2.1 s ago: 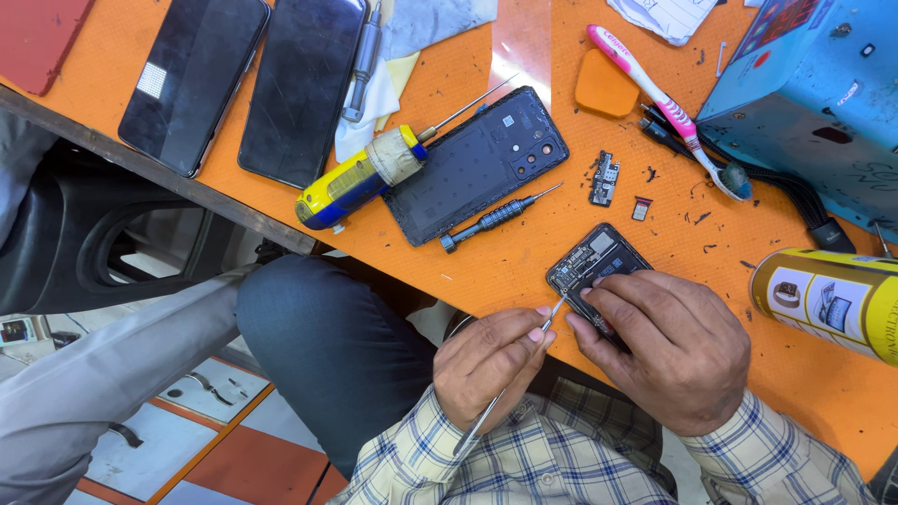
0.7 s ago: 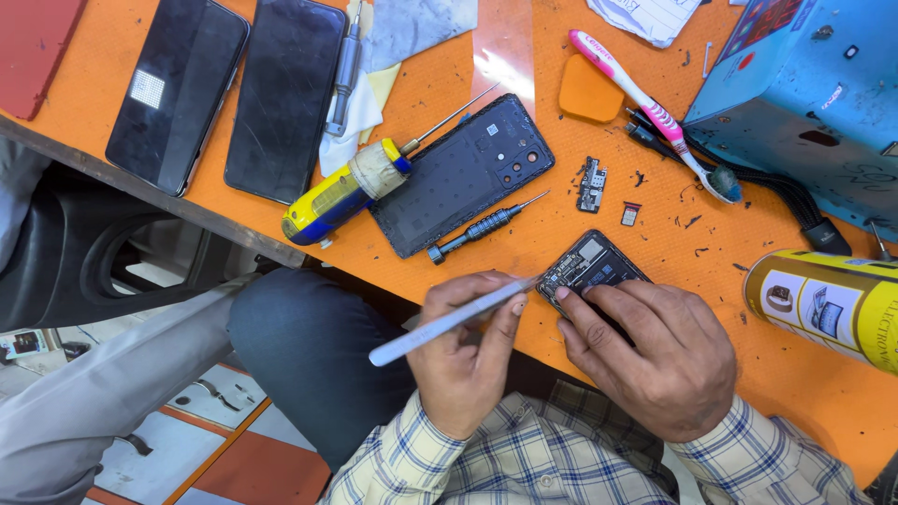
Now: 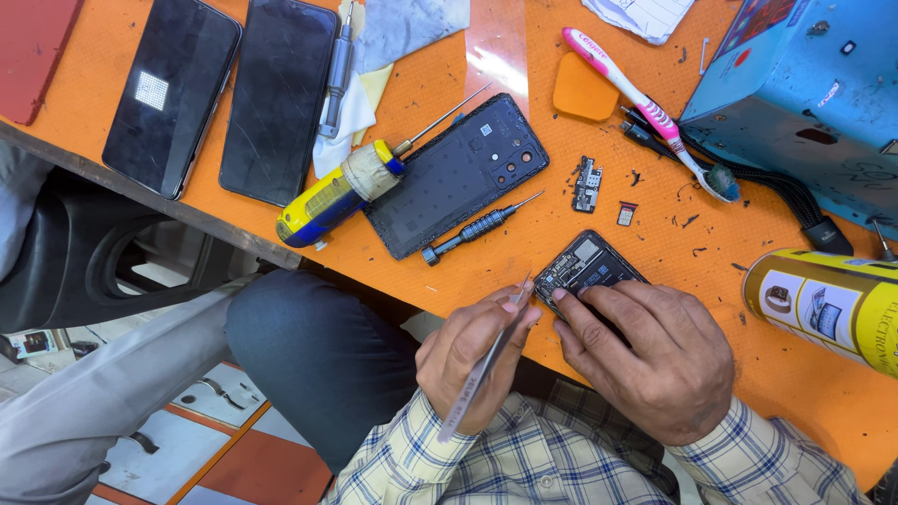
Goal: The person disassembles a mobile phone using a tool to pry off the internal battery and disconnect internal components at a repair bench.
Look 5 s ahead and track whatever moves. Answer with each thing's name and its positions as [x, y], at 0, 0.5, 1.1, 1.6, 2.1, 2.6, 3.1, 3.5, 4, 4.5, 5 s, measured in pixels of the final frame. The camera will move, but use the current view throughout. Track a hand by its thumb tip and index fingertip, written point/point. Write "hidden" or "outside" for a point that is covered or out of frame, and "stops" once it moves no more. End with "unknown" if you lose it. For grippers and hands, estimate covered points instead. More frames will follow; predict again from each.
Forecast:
metal tweezers: [485, 362] [544, 393] [463, 328] [464, 305] [457, 291] [475, 270] [476, 242] [482, 219] [470, 232] [466, 250] [436, 266]
opened phone chassis: [606, 300] [605, 300] [606, 301] [607, 300] [606, 301] [608, 303] [607, 303] [607, 301] [609, 302] [624, 310] [611, 314]
left hand: [536, 319]/[505, 304] [551, 331]/[546, 320] [521, 301]/[501, 283] [522, 296]/[504, 266] [513, 287]/[510, 261] [524, 276]/[523, 255] [525, 262]/[523, 245] [528, 255]/[526, 235] [520, 258]/[514, 235] [511, 256]/[506, 237] [498, 267]/[483, 253]
right hand: [561, 328]/[564, 296] [563, 334]/[565, 297] [563, 325]/[565, 295] [564, 324]/[570, 297] [564, 324]/[573, 296] [565, 327]/[577, 301] [565, 326]/[579, 302] [565, 325]/[582, 302] [575, 327]/[599, 304] [682, 369]/[689, 357] [608, 342]/[643, 291]

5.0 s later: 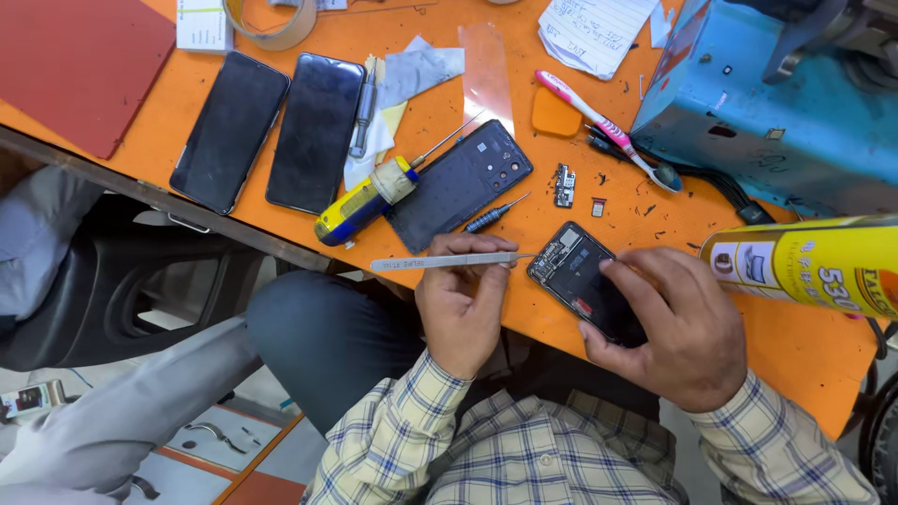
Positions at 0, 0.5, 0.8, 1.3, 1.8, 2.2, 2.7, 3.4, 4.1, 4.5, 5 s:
metal tweezers: [449, 261] [441, 310] [445, 329] [469, 341] [475, 336] [471, 323] [459, 327] [465, 327] [472, 327] [470, 327] [479, 313]
opened phone chassis: [596, 292] [581, 297] [570, 305] [569, 301] [569, 302] [570, 300] [565, 299] [565, 296] stops
left hand: [501, 260]/[487, 247] [492, 284]/[470, 258] [496, 294]/[482, 282] [511, 297]/[496, 292] [518, 294]/[503, 293] [515, 292]/[502, 286] [501, 286]/[487, 288] [511, 287]/[494, 284] [516, 284]/[498, 288] [514, 290]/[494, 291] [522, 277]/[498, 275]
right hand: [596, 318]/[619, 267] [564, 322]/[603, 256] [545, 313]/[574, 240] [555, 299]/[544, 265] [555, 299]/[545, 271] [561, 287]/[550, 264] [594, 298]/[594, 289] [557, 290]/[541, 261] [558, 291]/[540, 261] [552, 279]/[552, 254] [549, 285]/[545, 256]

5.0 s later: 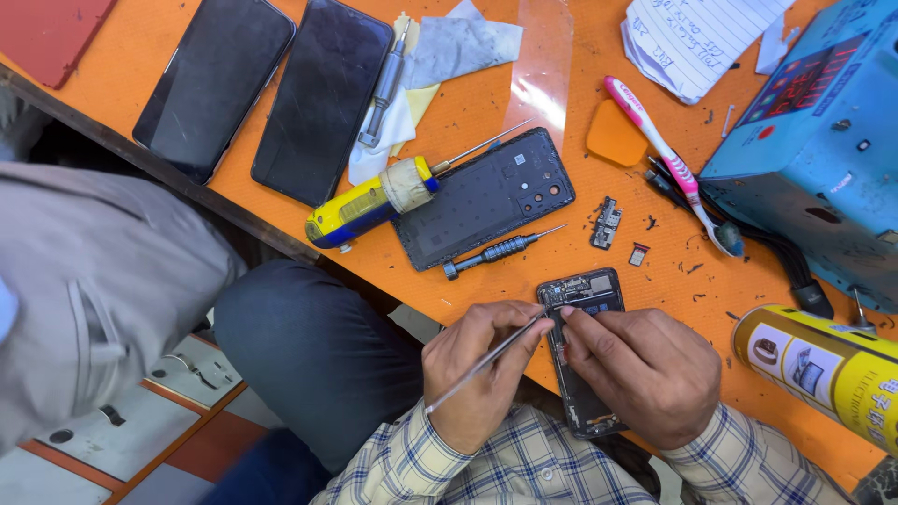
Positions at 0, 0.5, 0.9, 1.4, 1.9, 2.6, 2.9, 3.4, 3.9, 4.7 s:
metal tweezers: [487, 361] [484, 308] [480, 316] [478, 316] [479, 308] [485, 294] [484, 300] [465, 293] [511, 259] [550, 210]
left hand: [544, 327]/[515, 320] [538, 308]/[517, 301] [537, 312]/[520, 302] [539, 314]/[519, 305] [540, 312]/[522, 303] [545, 305]/[523, 296] [544, 311]/[525, 298] [538, 300]/[524, 287] [566, 284]/[552, 267] [581, 268]/[553, 249]

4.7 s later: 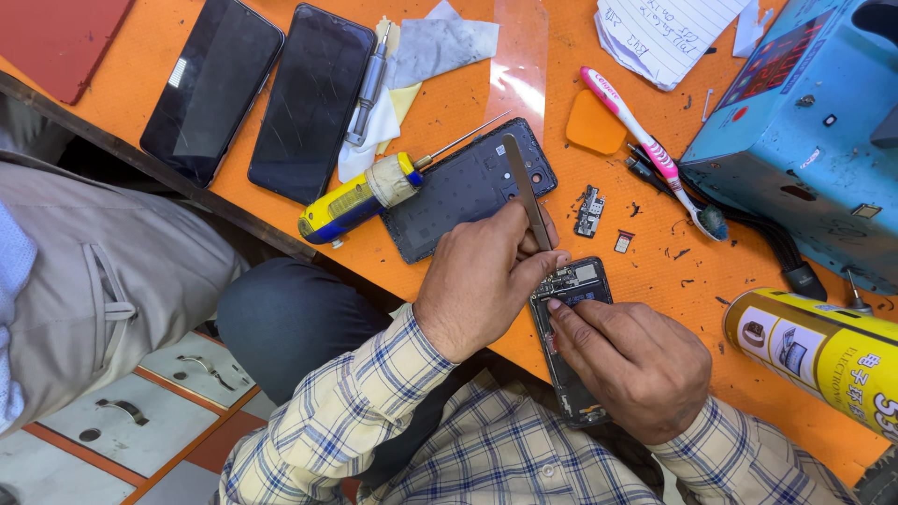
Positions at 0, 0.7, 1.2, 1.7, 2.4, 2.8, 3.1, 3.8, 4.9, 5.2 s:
metal tweezers: [530, 199] [482, 253] [444, 316] [482, 365] [509, 355] [506, 356] [497, 360] [507, 346] [498, 372] [498, 370]
left hand: [563, 256]/[536, 238] [519, 266]/[503, 241] [496, 298]/[488, 282] [528, 330]/[519, 298] [534, 326]/[527, 302] [534, 323]/[522, 302] [532, 310]/[515, 294] [535, 307]/[526, 271] [531, 326]/[531, 307] [528, 335]/[531, 313]
right hand: [560, 335]/[557, 305] [576, 306]/[582, 276] [582, 299]/[587, 277] [591, 321]/[593, 303] [590, 315]/[604, 286] [593, 316]/[612, 273] [598, 308]/[621, 266] [594, 308]/[601, 256] [602, 326]/[593, 295] [580, 348]/[604, 265]

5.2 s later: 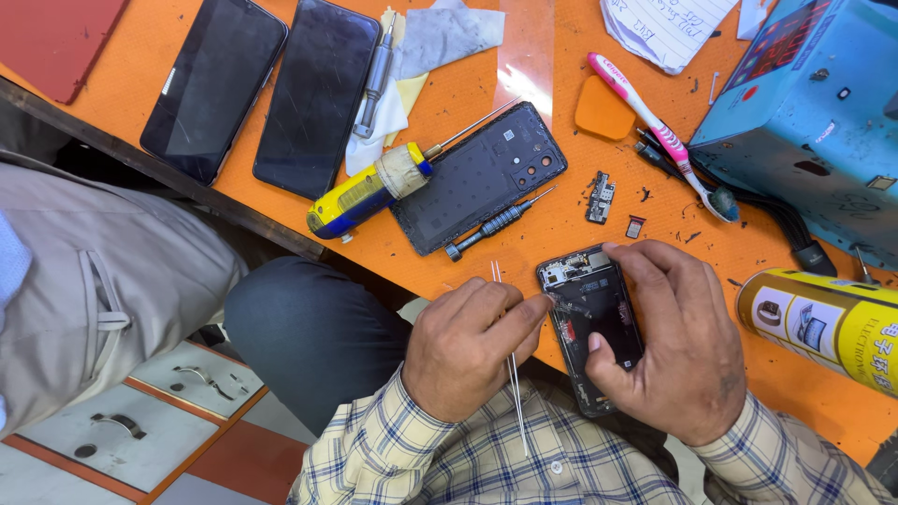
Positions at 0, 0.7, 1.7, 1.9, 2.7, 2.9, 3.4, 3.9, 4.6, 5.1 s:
metal tweezers: [511, 361] [525, 389] [464, 356] [460, 372] [473, 318] [472, 303] [485, 292] outside outside outside
opened phone chassis: [592, 330] [597, 335] [669, 361] [666, 380] [663, 409] [660, 410] [658, 405] stops
left hand: [540, 324]/[542, 302] [568, 378]/[546, 335] [515, 335]/[509, 315] [502, 342]/[496, 312] [512, 296]/[517, 274] [519, 278]/[511, 261] [519, 287]/[518, 263] [626, 483]/[620, 463] [663, 478]/[668, 468] [666, 467]/[659, 454]
right hand: [593, 336]/[615, 251] [609, 292]/[620, 244] [665, 360]/[664, 332] [659, 381]/[665, 351] [655, 421]/[657, 385] [653, 421]/[657, 384] [653, 416]/[655, 377] [653, 416]/[656, 374] [645, 413]/[647, 371] [646, 400]/[653, 363]

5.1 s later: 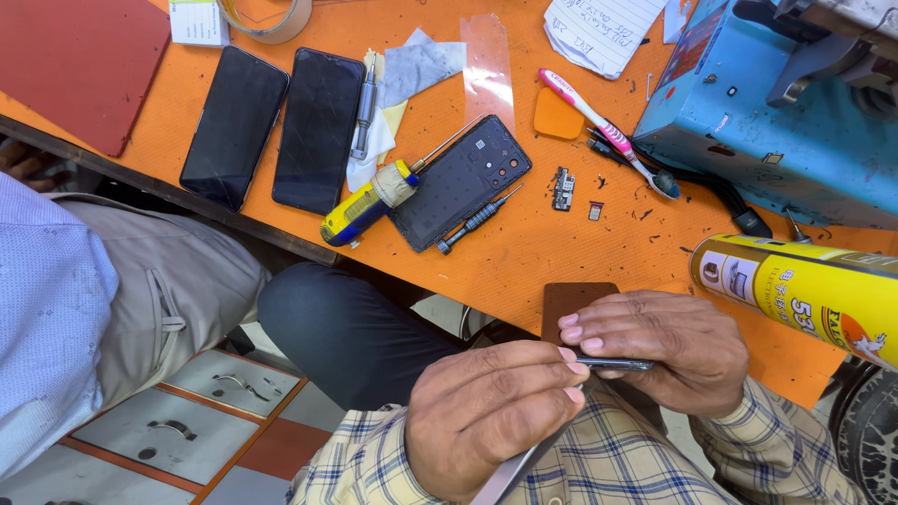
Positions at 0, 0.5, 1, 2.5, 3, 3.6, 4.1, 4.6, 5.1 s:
metal tweezers: [522, 460] [508, 454] [473, 420] [506, 457] [494, 432] [484, 405] [523, 472] [565, 485] [508, 461]
left hand: [584, 407]/[571, 394] [589, 400]/[574, 386] [561, 392]/[543, 377] [575, 397]/[562, 387] [579, 386]/[565, 378] [563, 386]/[549, 371] [566, 415]/[561, 402] [583, 398]/[569, 414] [584, 395]/[570, 386]

